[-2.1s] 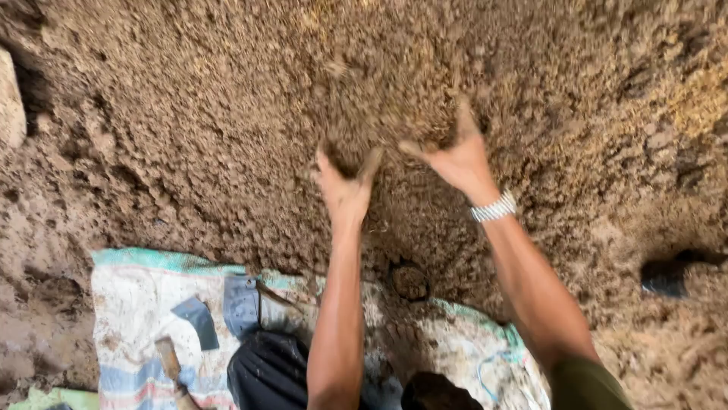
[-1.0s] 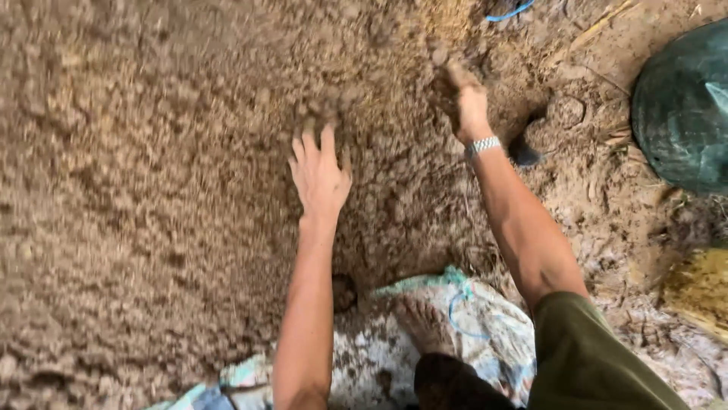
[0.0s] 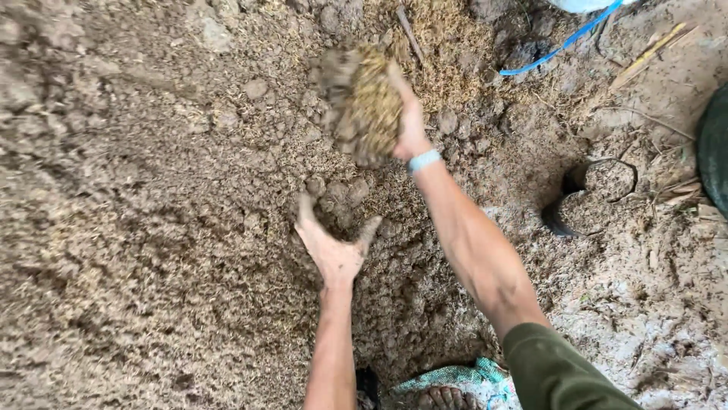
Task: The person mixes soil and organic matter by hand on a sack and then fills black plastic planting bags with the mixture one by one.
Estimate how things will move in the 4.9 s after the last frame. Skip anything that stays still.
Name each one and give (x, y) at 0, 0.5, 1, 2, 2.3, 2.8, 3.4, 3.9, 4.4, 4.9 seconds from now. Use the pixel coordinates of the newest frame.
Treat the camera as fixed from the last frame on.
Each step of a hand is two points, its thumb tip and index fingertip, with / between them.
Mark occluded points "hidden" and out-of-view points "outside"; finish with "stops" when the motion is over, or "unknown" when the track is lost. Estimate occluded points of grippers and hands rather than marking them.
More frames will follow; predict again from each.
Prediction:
left hand: (376, 216)/(303, 195) (280, 227)/(233, 223) (277, 226)/(215, 217) (81, 334)/(49, 319) (119, 390)/(118, 385) (159, 349)/(123, 352) (248, 378)/(223, 401) (206, 361)/(142, 350) outside/(129, 404) (142, 348)/(156, 308)
right hand: (390, 67)/(361, 66) (446, 59)/(450, 70) (376, 138)/(369, 130) (147, 302)/(131, 248) (259, 232)/(271, 205) (170, 316)/(172, 259) (274, 346)/(284, 316) (143, 332)/(140, 303) (198, 234)/(202, 218) (142, 311)/(148, 267)

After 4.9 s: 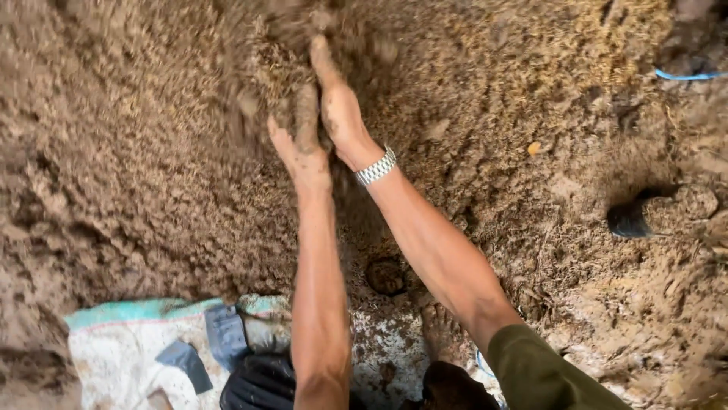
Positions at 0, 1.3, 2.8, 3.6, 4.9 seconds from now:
left hand: (308, 95)/(299, 83) (383, 187)/(329, 178) (424, 243)/(389, 217) (361, 208)/(317, 167) (348, 201)/(336, 177)
right hand: (320, 63)/(318, 39) (392, 167)/(413, 148) (453, 197)/(435, 195) (384, 197)/(355, 162) (373, 184)/(360, 181)

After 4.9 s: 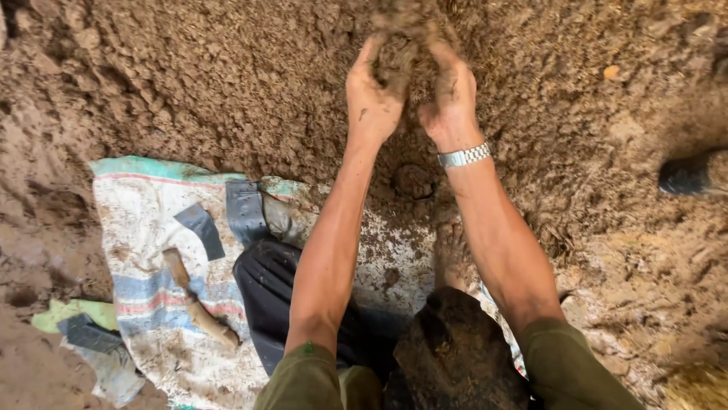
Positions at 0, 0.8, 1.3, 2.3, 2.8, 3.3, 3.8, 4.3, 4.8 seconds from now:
left hand: (403, 66)/(398, 31) (358, 133)/(365, 117) (408, 132)/(381, 115) (408, 167)/(394, 153) (395, 184)/(394, 167) (395, 185)/(399, 165) (396, 190)/(401, 172) (397, 189)/(387, 172) (391, 189)/(381, 169)
right hand: (437, 50)/(421, 47) (461, 91)/(462, 85) (417, 120)/(438, 129) (476, 115)/(462, 113) (424, 187)/(416, 181) (416, 192)/(427, 173) (405, 188)/(416, 174) (423, 190)/(432, 188) (436, 196)/(439, 195)

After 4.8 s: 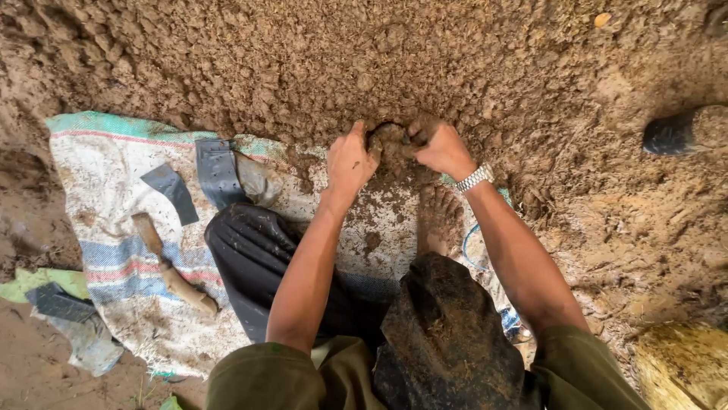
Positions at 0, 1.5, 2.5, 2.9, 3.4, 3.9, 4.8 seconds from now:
left hand: (372, 151)/(361, 130) (376, 150)/(374, 129) (376, 135)/(374, 128) (383, 151)/(371, 132) (393, 144)/(384, 124) (368, 79)/(343, 69) (414, 162)/(371, 111)
right hand: (418, 157)/(421, 157) (411, 131)/(409, 120) (414, 131)/(410, 123) (428, 156)/(433, 167) (397, 146)/(411, 138) (434, 49)/(438, 47) (414, 128)/(406, 113)

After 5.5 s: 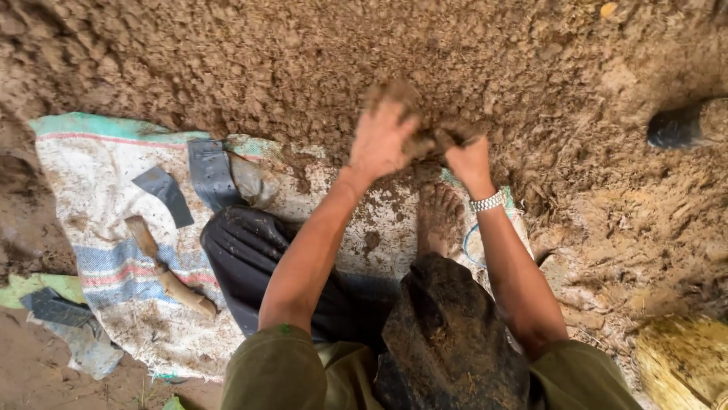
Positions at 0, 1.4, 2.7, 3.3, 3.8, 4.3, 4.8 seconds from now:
black plastic planting bag: (420, 143) (392, 141) stops
left hand: (437, 147)/(430, 101) (408, 177)/(363, 121) (348, 128)/(360, 114) (290, 13)/outside (301, 5)/outside (342, 95)/(334, 117) (414, 158)/(370, 129)
right hand: (435, 134)/(433, 127) (428, 142)/(435, 132) (458, 121)/(441, 138) (452, 118)/(451, 118) (496, 85)/(495, 81) (424, 147)/(424, 141) (445, 163)/(389, 191)

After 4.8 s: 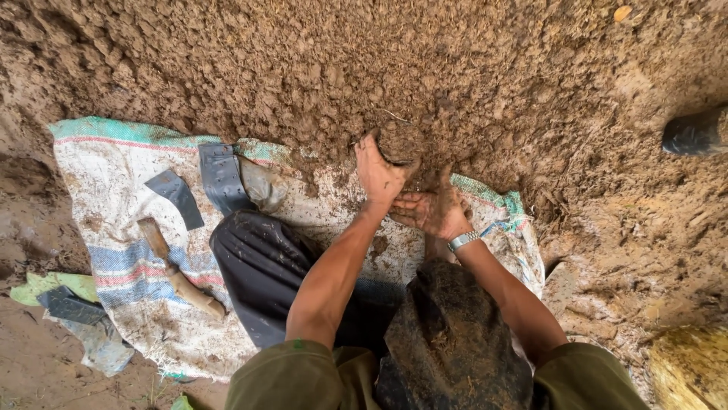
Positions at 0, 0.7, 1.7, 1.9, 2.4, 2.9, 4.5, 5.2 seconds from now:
black plastic planting bag: (399, 146) (392, 173) (411, 163) (415, 158) (415, 158) (401, 164) outside outside
left hand: (421, 161)/(377, 132) (409, 195)/(378, 148) (411, 178)/(392, 132) (432, 171)/(434, 136) (363, 156)/(379, 132) (419, 181)/(393, 134) (462, 178)/(460, 151) (358, 143)/(339, 125)
right hand: (453, 166)/(396, 194) (430, 63)/(426, 51) (406, 156)/(406, 149) (467, 131)/(467, 130) (434, 138)/(431, 131) (425, 165)/(426, 165) outside (589, 165)/(599, 163)

